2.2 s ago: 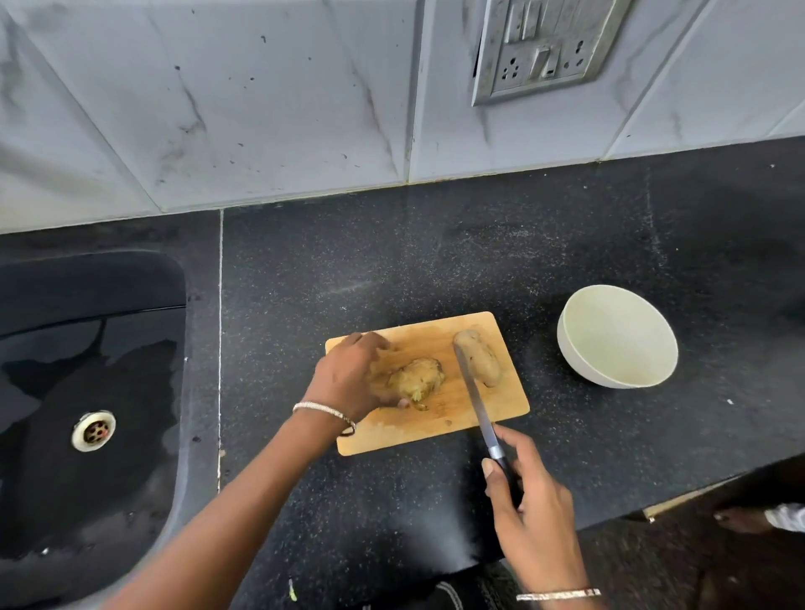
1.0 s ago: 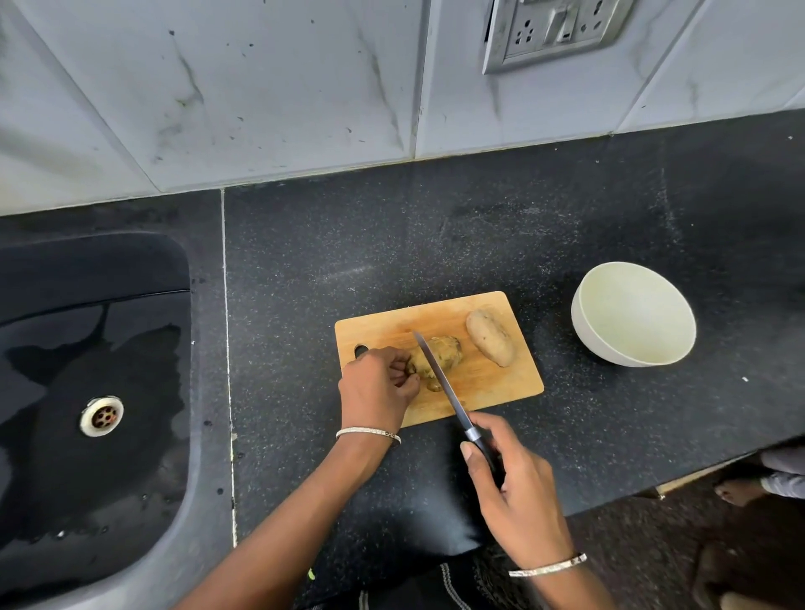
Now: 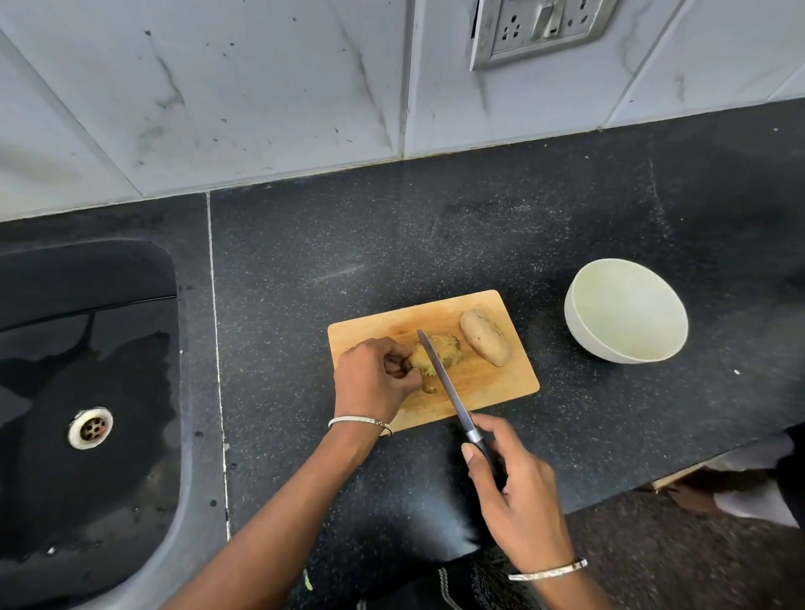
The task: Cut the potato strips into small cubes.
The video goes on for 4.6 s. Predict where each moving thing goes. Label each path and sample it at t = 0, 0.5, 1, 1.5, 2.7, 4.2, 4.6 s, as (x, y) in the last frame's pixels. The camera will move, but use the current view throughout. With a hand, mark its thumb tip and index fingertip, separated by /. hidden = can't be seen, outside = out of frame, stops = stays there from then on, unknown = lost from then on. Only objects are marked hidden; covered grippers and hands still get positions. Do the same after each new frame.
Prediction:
black-handled kitchen knife: (462, 413) (456, 414) (446, 422) (447, 417) (424, 397) (419, 397) (413, 393)
left hand: (422, 374)/(415, 357) (403, 382)/(397, 362) (415, 377)/(402, 354) (416, 378)/(405, 354) (403, 373)/(396, 360) (397, 371)/(394, 360) (395, 371)/(393, 362)
right hand: (468, 447)/(464, 423) (462, 451)/(458, 427) (451, 455)/(446, 434) (453, 449)/(449, 424) (435, 453)/(429, 392) (430, 461)/(423, 393) (427, 451)/(416, 387)

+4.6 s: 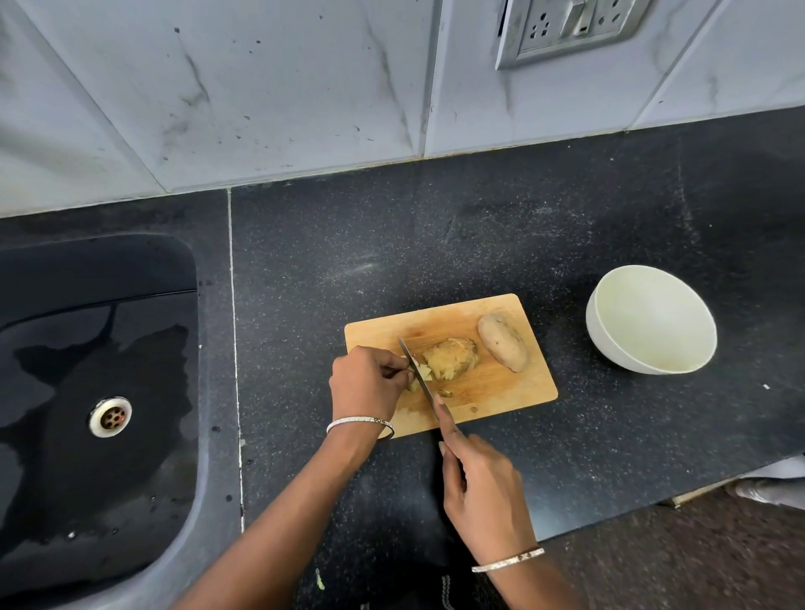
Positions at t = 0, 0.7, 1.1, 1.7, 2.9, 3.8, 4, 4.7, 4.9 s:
black-handled kitchen knife: (430, 396) (437, 405) (450, 416) (448, 417) (442, 413) (430, 400) (428, 402) (457, 412) (461, 413)
left hand: (411, 373)/(409, 364) (413, 371)/(409, 362) (396, 377)/(407, 368) (412, 377)/(413, 372) (402, 378)/(408, 365) (398, 368)/(403, 371) (396, 366)/(400, 368) (422, 385)/(438, 362) (425, 376)/(439, 369)
right hand: (442, 455)/(434, 391) (453, 470)/(442, 404) (460, 462)/(451, 407) (454, 459)/(448, 407) (455, 453)/(446, 402) (439, 457)/(431, 395) (442, 455)/(432, 396) (461, 446)/(454, 395) (466, 444)/(456, 398)

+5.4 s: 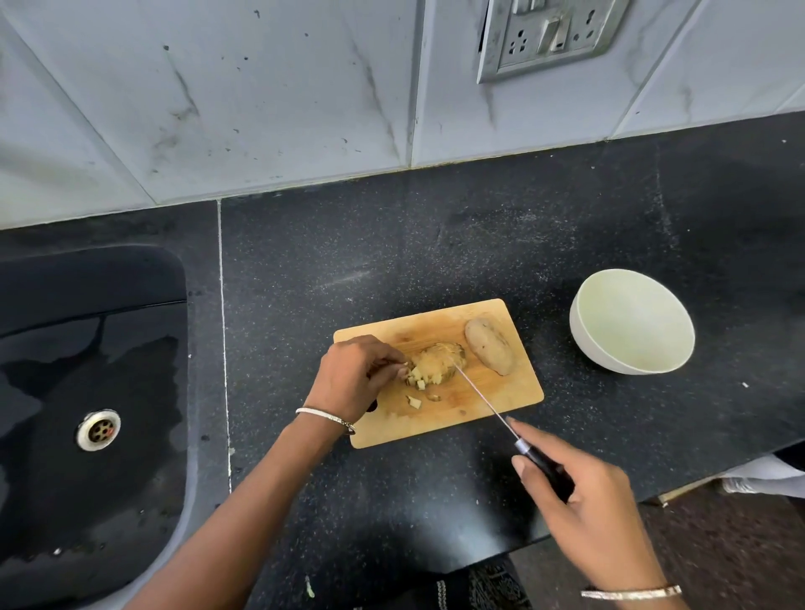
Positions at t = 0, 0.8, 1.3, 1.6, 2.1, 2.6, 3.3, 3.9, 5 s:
black-handled kitchen knife: (508, 426) (466, 410) (467, 411) (461, 414) stops
left hand: (403, 367)/(406, 362) (431, 376)/(416, 350) (432, 375)/(417, 350) (431, 374)/(416, 351) (431, 378)/(415, 355) (427, 376)/(417, 352) (422, 377)/(413, 363) (413, 375)/(411, 368) (415, 372)/(416, 364)
right hand: (518, 468)/(505, 426) (474, 442)/(469, 411) (476, 445)/(469, 413) (466, 441)/(457, 409) (469, 440)/(458, 410) (462, 447)/(455, 412) (468, 446)/(462, 411) stops

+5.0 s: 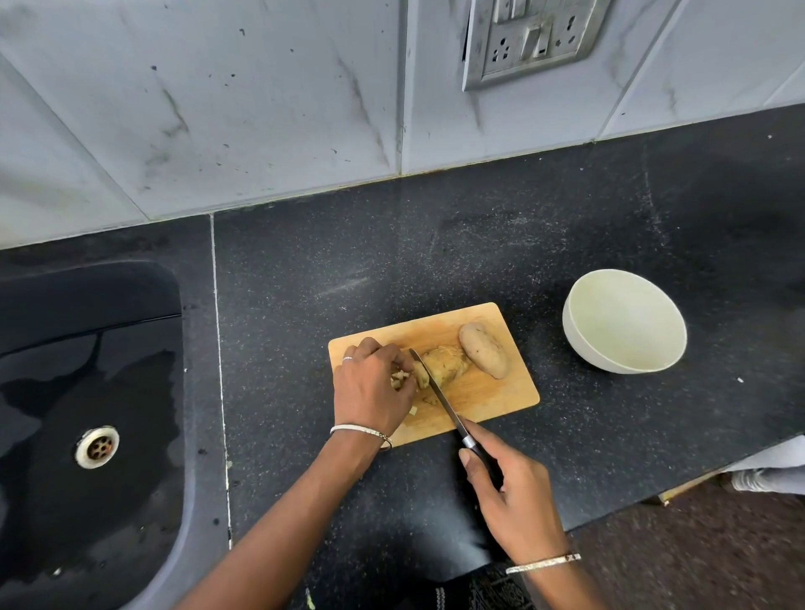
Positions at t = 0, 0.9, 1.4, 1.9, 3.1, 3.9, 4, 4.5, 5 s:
black-handled kitchen knife: (458, 423) (454, 428) (463, 429) (458, 418) (434, 401) (431, 392) (435, 402) (439, 413) (433, 403)
left hand: (410, 379)/(410, 371) (425, 385)/(404, 358) (431, 375)/(409, 358) (418, 373)/(409, 346) (414, 373)/(407, 356) (414, 369)/(407, 353) (415, 371)/(408, 353) (410, 375)/(403, 357) (411, 374)/(406, 364)
right hand: (464, 455)/(458, 418) (459, 459)/(451, 422) (466, 462)/(459, 426) (466, 457)/(464, 406) (443, 454)/(443, 394) (440, 449)/(433, 393) (445, 462)/(437, 403) (444, 458)/(435, 401) (441, 451)/(433, 398)

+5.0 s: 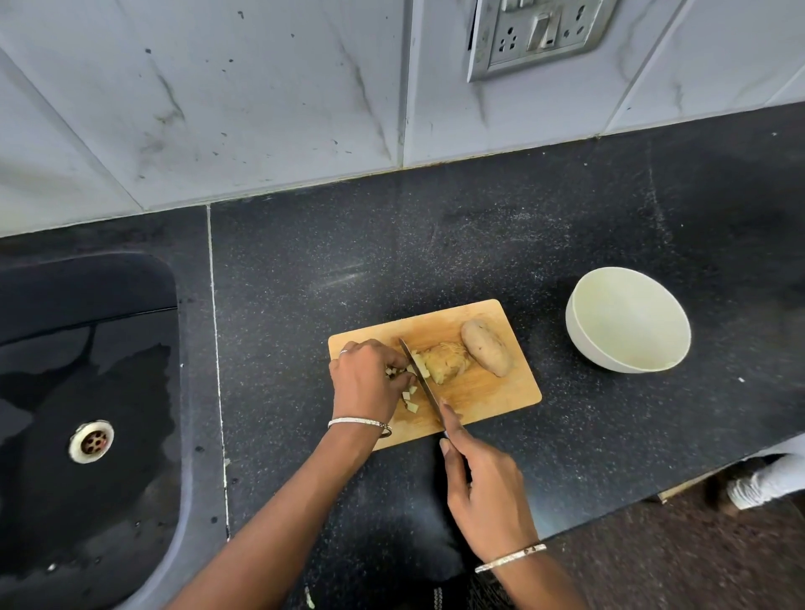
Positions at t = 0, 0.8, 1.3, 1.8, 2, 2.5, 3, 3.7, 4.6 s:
black-handled kitchen knife: (435, 401) (451, 401) (452, 413) (455, 417) (453, 419) (498, 414) (484, 435) (463, 446) (501, 416)
left hand: (412, 371)/(407, 361) (419, 380)/(409, 358) (419, 371)/(411, 357) (405, 377)/(407, 360) (404, 374)/(407, 359) (431, 396)/(433, 391) (432, 388)/(419, 390) (421, 391)/(419, 390) (450, 377)/(427, 345)
right hand: (443, 449)/(435, 396) (463, 456)/(454, 396) (460, 446)/(450, 399) (460, 441)/(452, 399) (458, 447)/(449, 403) (507, 447)/(501, 405) (492, 471)/(489, 427) (471, 487)/(461, 438) (505, 457)/(509, 413)

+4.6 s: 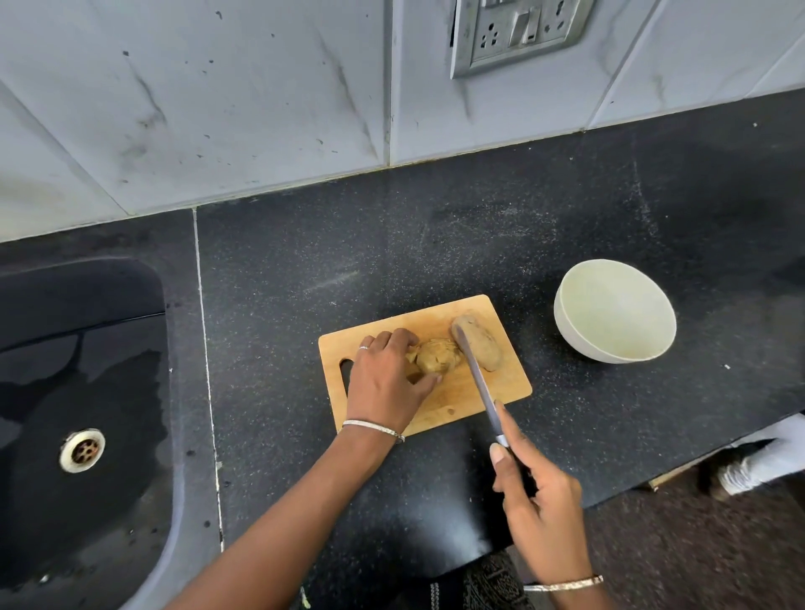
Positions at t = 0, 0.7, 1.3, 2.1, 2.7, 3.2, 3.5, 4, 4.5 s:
black-handled kitchen knife: (491, 410) (486, 416) (482, 417) (480, 416) (477, 416) (454, 424) (456, 415) (452, 415) (464, 412)
left hand: (440, 373)/(416, 342) (427, 373)/(420, 353) (426, 374)/(421, 354) (430, 375)/(423, 357) (420, 382)/(410, 369) (416, 388)/(406, 357) (418, 386)/(406, 354) (412, 384)/(407, 351) (412, 340)/(407, 343)
right hand: (495, 450)/(498, 406) (490, 450)/(492, 409) (485, 456)/(483, 414) (486, 453)/(484, 411) (482, 455)/(482, 413) (454, 453)/(450, 410) (459, 449)/(457, 406) (458, 446)/(451, 406) (471, 447)/(468, 402)

